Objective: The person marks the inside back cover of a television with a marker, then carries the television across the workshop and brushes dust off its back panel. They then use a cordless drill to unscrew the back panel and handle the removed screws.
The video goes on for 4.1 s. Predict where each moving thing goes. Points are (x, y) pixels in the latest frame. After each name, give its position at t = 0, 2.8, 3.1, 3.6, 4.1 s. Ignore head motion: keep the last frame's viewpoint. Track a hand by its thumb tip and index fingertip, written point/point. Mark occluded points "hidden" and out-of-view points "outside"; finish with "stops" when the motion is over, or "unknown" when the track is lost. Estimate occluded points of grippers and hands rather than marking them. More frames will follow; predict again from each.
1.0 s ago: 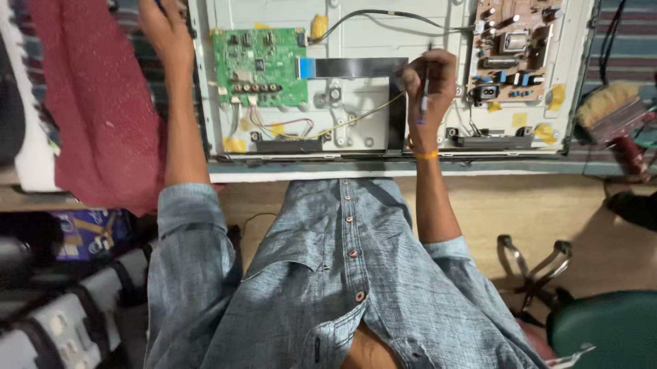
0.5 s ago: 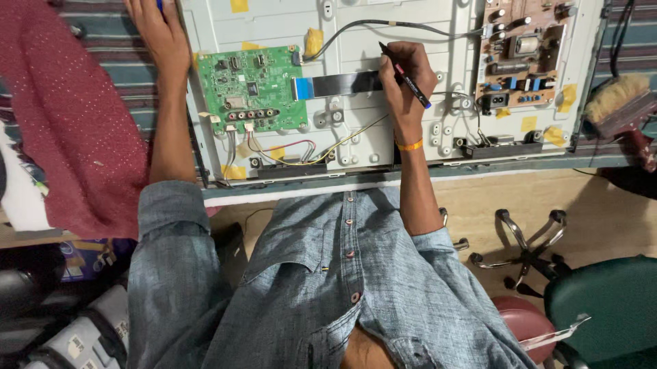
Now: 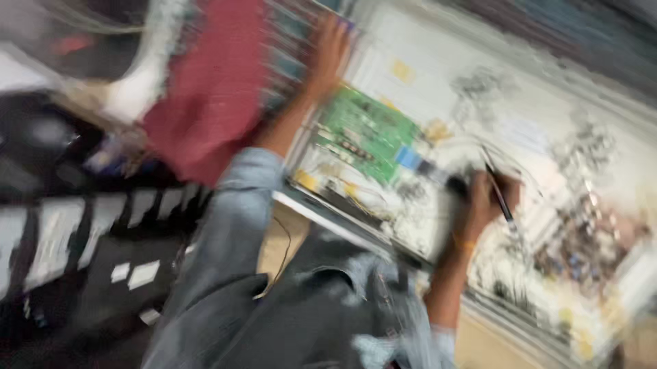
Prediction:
black marker with blue end: (498, 189) (478, 202) (481, 203) stops
blue marker cap: (348, 26) hidden hidden (308, 36) (305, 37)
left hand: (356, 60)/(356, 27) (309, 47)/(305, 37) (313, 41)/(312, 31) (320, 35)/(314, 19) (317, 37)/(311, 17)

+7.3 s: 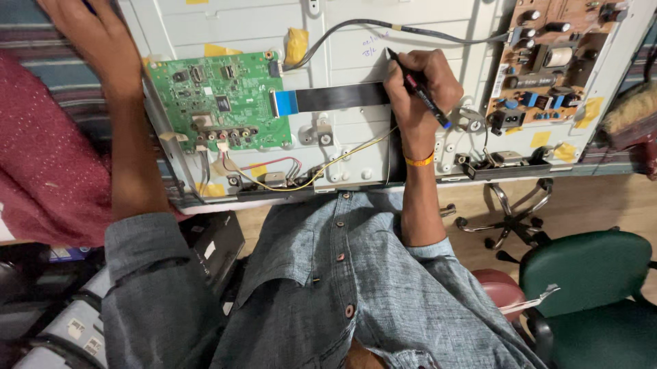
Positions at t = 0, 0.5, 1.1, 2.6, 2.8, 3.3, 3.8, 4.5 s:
black marker with blue end: (420, 89) (415, 89) (421, 87) (426, 78) (427, 78) (430, 77) (420, 97) (418, 97)
right hand: (398, 62)/(408, 61) (394, 63)/(406, 62) (402, 62)/(410, 58) (409, 49)/(420, 49) (410, 50)/(419, 48) (416, 48)/(424, 47) (403, 69)/(411, 65) (392, 75)/(401, 71)

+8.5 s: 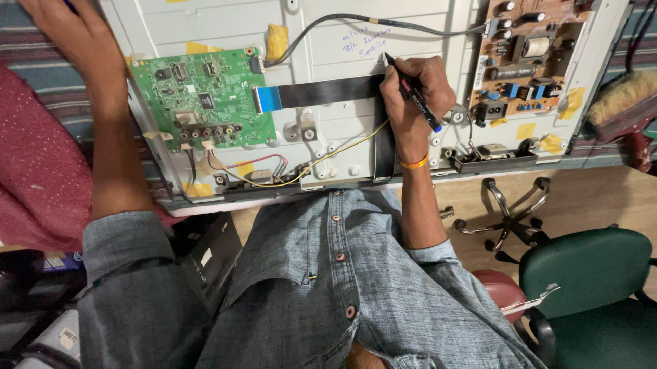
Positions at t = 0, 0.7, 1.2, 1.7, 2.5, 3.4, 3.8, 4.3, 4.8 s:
black marker with blue end: (413, 92) (411, 93) (412, 92) (418, 93) (417, 103) (412, 107) stops
blue marker cap: (70, 5) outside outside outside outside outside stops
right hand: (393, 67)/(401, 65) (395, 68)/(404, 65) (396, 67)/(404, 63) (402, 66)/(410, 62) (403, 76)/(413, 74) (395, 81)/(404, 78) (396, 83)/(407, 79) stops

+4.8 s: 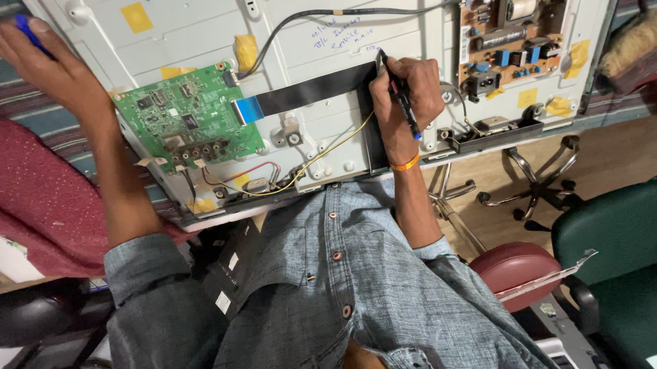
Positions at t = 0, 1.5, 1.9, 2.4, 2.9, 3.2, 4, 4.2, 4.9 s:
black marker with blue end: (400, 94) (404, 115) (434, 140) (367, 101) (365, 102) (362, 104) (377, 97) (373, 97) (379, 98)
blue marker cap: (29, 32) (321, 68) (358, 120) (330, 175) stops
black ribbon cable with blue tab: (305, 93) (305, 93) (286, 124) stops
left hand: (35, 28)/(27, 22) (305, 81)/(298, 65) (360, 131)/(350, 119) (325, 175)/(323, 167) stops
right hand: (383, 69)/(392, 66) (394, 94)/(393, 82) (437, 115)/(426, 88) (343, 92)/(348, 82) (344, 88)/(349, 83) (340, 91)/(346, 86) (353, 82)/(361, 78) (351, 81)/(359, 76) (357, 83)/(367, 79)

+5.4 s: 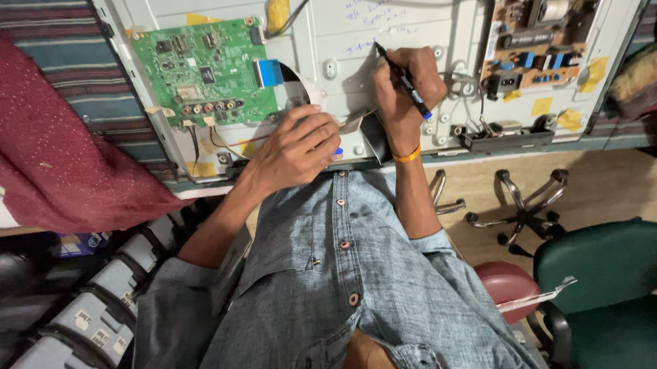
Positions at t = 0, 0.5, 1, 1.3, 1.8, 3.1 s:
black marker with blue end: (402, 81) (406, 81) (415, 84) (451, 119) (377, 175) (132, 74)
blue marker cap: (338, 152) (338, 150) (337, 149) (333, 149) (345, 91) (153, 88)
black ribbon cable with blue tab: (310, 88) (311, 88) (312, 88) (330, 91) (342, 90) (342, 90)
left hand: (334, 154)/(336, 140) (331, 153)/(336, 137) (331, 150)/(336, 137) (335, 149)/(339, 134) (333, 78)/(347, 58) (120, 51)/(118, 31)
right hand: (387, 60)/(396, 57) (389, 61)/(398, 58) (401, 61)/(408, 60) (441, 91)/(449, 88) (359, 170)/(362, 145) (341, 150)/(342, 137)

